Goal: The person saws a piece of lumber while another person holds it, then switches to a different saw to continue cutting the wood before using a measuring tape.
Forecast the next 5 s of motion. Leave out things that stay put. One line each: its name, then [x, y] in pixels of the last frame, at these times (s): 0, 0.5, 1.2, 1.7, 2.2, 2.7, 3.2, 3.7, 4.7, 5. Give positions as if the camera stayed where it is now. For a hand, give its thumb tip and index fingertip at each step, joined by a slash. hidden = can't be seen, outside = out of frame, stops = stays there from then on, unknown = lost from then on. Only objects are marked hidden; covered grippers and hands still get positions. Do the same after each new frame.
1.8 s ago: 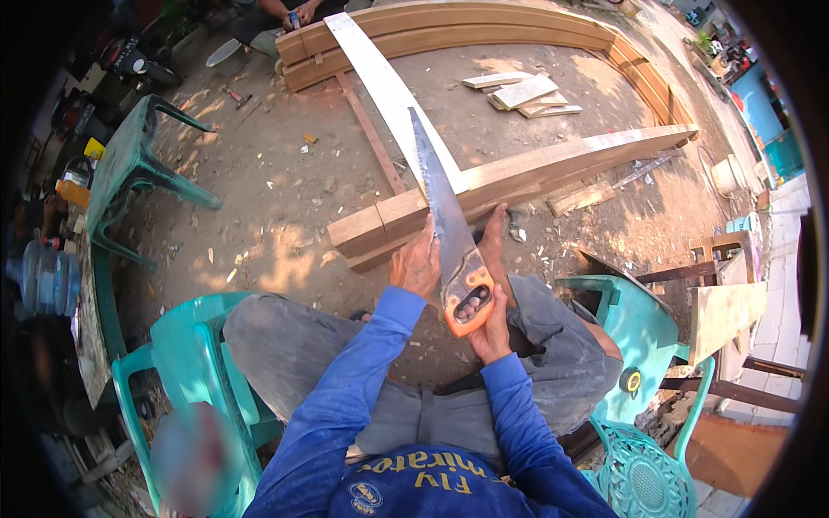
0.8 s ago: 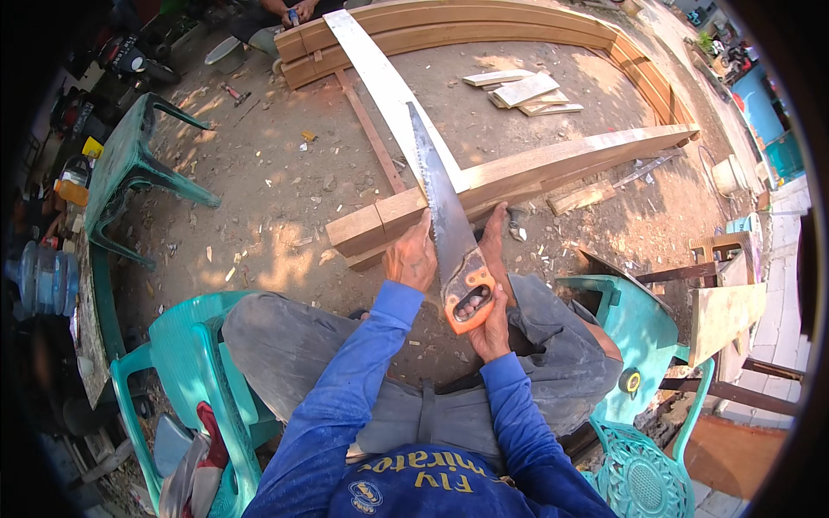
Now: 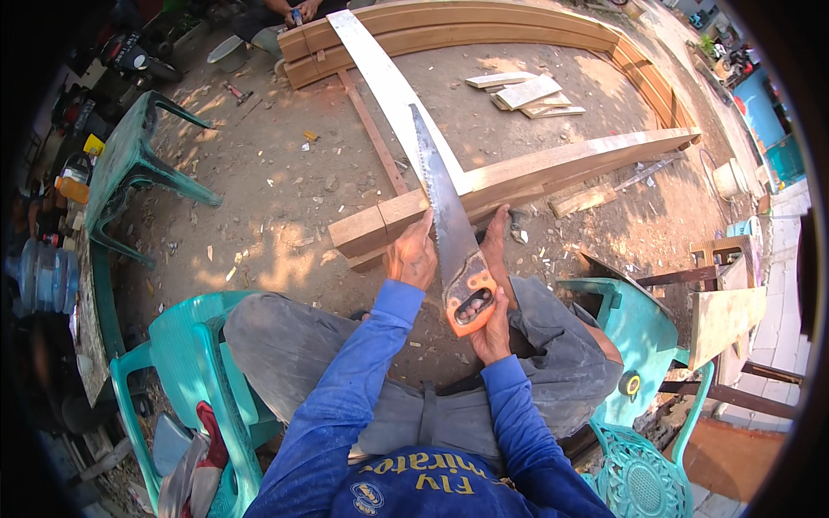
hand saw with orange handle: [452, 232] [452, 231] [453, 232] [454, 232] [454, 231] [454, 230] [454, 230] [454, 235] [483, 234] [484, 235]
left hand: [426, 237]/[431, 209] [423, 240]/[430, 210] [420, 235]/[428, 204] [416, 232]/[427, 204] [422, 230]/[428, 203] [422, 230]/[426, 200] [422, 230]/[425, 194] [429, 230]/[423, 197] [467, 243]/[483, 217] [468, 246]/[484, 221]
right hand: [501, 286]/[483, 291] [501, 286]/[484, 294] [501, 287]/[486, 296] [502, 288]/[486, 296] [504, 288]/[487, 295] [504, 287]/[487, 295] [504, 287]/[485, 292] [503, 288]/[485, 292] [488, 300]/[461, 298] [485, 301]/[457, 301]

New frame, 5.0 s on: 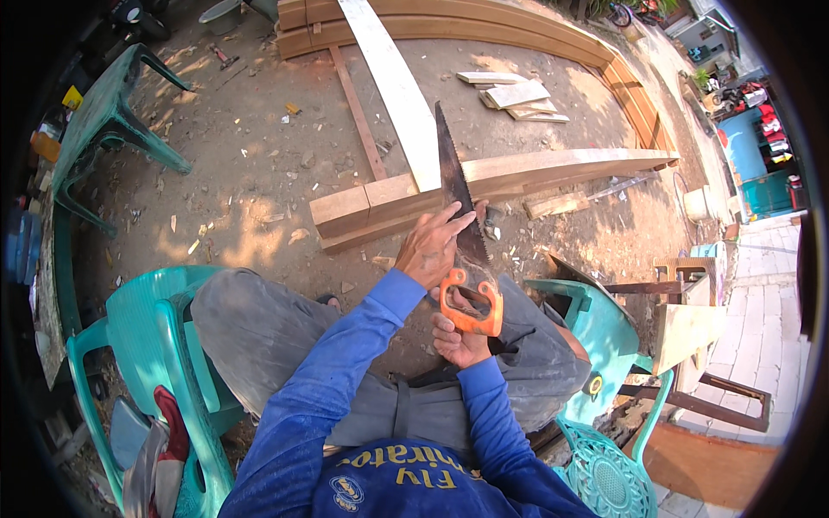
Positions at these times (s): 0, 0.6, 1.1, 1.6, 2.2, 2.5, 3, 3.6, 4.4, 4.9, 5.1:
hand saw with orange handle: [466, 228] [463, 228] [460, 234] [444, 238] [406, 243] [400, 245] [393, 252] [388, 249] [398, 265] [400, 270] [383, 208]
left hand: [450, 237]/[470, 214] [431, 223]/[440, 198] [303, 178]/[308, 185] [295, 178]/[301, 184] [303, 175]/[305, 184] [302, 175]/[305, 182] [304, 175]/[306, 183] [304, 183]/[300, 187] stops
right hand: [461, 293]/[434, 292] [460, 296]/[439, 303] [458, 300]/[441, 311] [469, 298]/[451, 296] [445, 327]/[452, 325] [438, 326]/[448, 324] [426, 330]/[436, 327] [418, 309]/[424, 317] [427, 329]/[433, 335] [428, 335]/[434, 338] [395, 264]/[401, 271]

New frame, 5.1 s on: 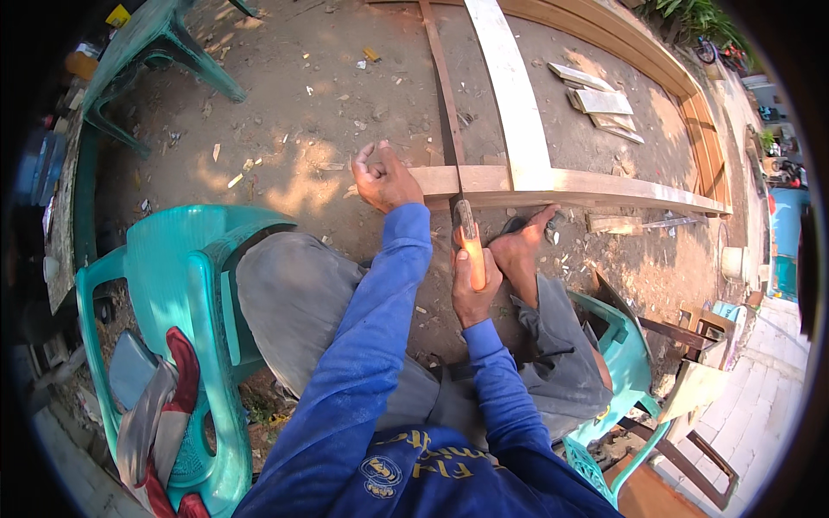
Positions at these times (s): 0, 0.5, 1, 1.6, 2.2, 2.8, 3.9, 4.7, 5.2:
hand saw with orange handle: [462, 189] [459, 235] [449, 223] [464, 264] [462, 261] [453, 164] [460, 240] [452, 168] [452, 168]
left hand: [383, 143]/[373, 146] [379, 147]/[367, 149] [372, 150]/[358, 154] [380, 153]/[367, 156] [381, 154]/[368, 157] [385, 152]/[371, 153] stops
right hand: [462, 251]/[466, 259] [480, 317]/[475, 316] [470, 302]/[469, 309] [481, 348]/[477, 346] [481, 349]/[478, 341] [455, 247]/[454, 246] [479, 326]/[474, 326] [458, 241]/[456, 244] [461, 240]/[457, 240]

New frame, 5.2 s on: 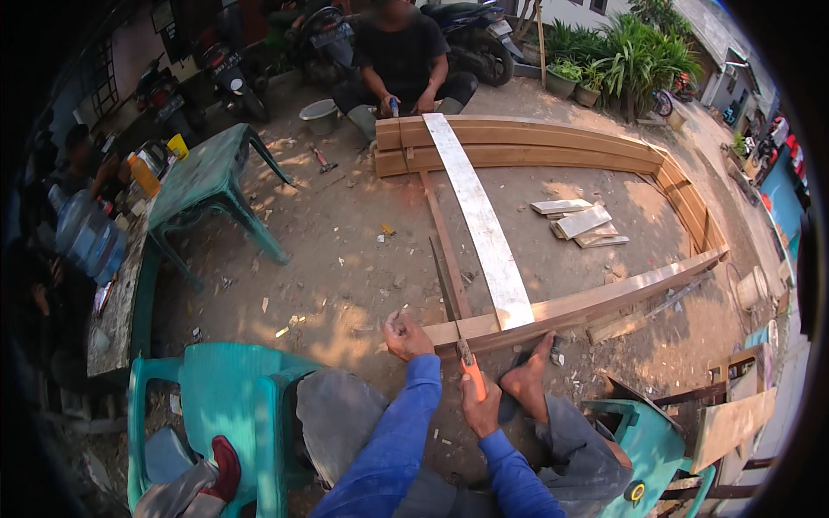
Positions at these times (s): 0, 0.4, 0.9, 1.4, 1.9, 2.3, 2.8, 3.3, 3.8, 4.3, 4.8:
hand saw with orange handle: [456, 321] [453, 319] [447, 324] [461, 320] [453, 322] [462, 367] [469, 371] [467, 371] [463, 364] [465, 355] [463, 353]
right hand: [469, 376]/[466, 376] [465, 372]/[466, 375] [461, 372]/[462, 377] [465, 373]/[466, 378] [463, 374]/[465, 381] [481, 422]/[483, 429] [487, 426]/[487, 434] [486, 425]/[486, 433] [486, 411]/[486, 421] [488, 407]/[486, 414] [485, 406]/[482, 415]

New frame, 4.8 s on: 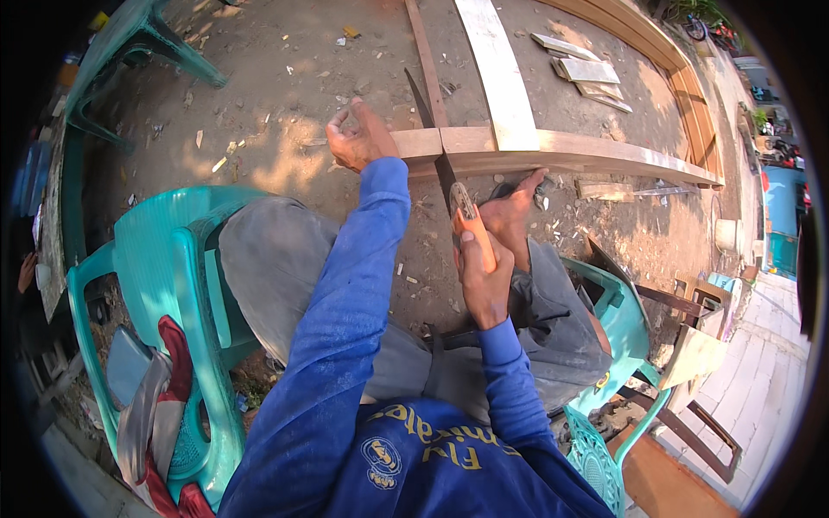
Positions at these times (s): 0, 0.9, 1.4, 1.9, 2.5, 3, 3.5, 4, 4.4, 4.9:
hand saw with orange handle: [446, 174] [448, 155] [465, 244] [470, 257] [466, 249] [464, 257] [461, 252] [451, 241] [435, 153] [454, 148]
right hand: [470, 248]/[464, 257] [456, 236]/[455, 220] [490, 332]/[482, 336] [496, 343]/[487, 337] [496, 333]/[489, 331] [484, 337]/[481, 329] [480, 335]/[477, 327] [467, 321]/[465, 312] [444, 228]/[441, 229] [461, 222]/[460, 231]

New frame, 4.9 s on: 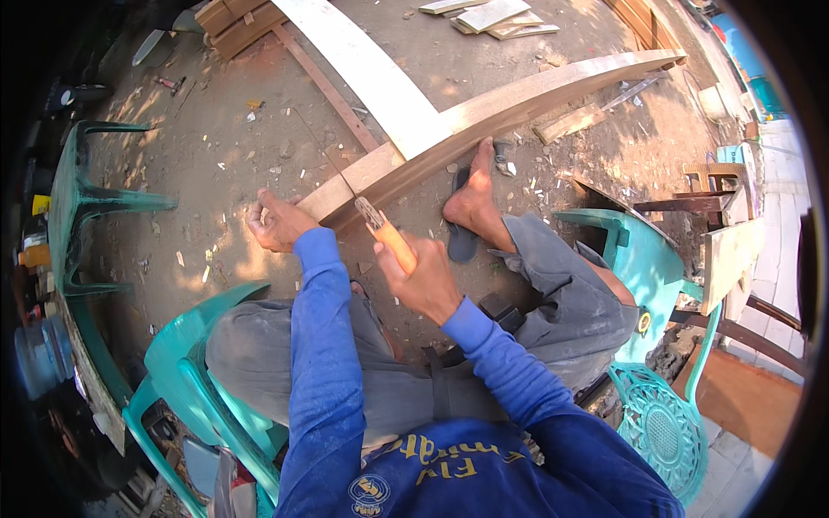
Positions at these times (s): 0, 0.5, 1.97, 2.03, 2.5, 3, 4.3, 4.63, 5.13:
hand saw with orange handle: [350, 189] [357, 192] [350, 184] [346, 179] [352, 187] [355, 188] [406, 288] [364, 217] [373, 218]
right hand: [389, 256]/[399, 260] [396, 271]/[396, 259] [414, 316]/[416, 307] [410, 303]/[412, 295] [393, 271]/[395, 262] [390, 260]/[395, 260] [439, 338]/[435, 321] [407, 281]/[412, 283] [419, 281]/[421, 283]

